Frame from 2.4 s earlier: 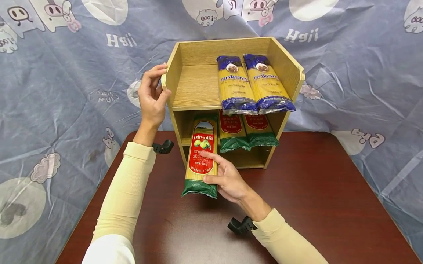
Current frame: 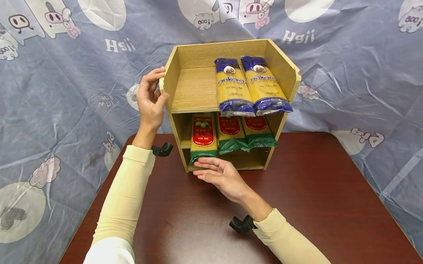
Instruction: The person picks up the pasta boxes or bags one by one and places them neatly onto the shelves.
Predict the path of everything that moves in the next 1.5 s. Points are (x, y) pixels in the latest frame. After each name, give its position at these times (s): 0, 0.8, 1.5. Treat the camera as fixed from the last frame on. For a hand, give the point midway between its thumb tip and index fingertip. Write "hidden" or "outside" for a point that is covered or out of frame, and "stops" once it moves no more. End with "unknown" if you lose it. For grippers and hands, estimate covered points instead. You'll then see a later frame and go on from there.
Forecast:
right hand: (205, 169) (203, 152) (204, 155)

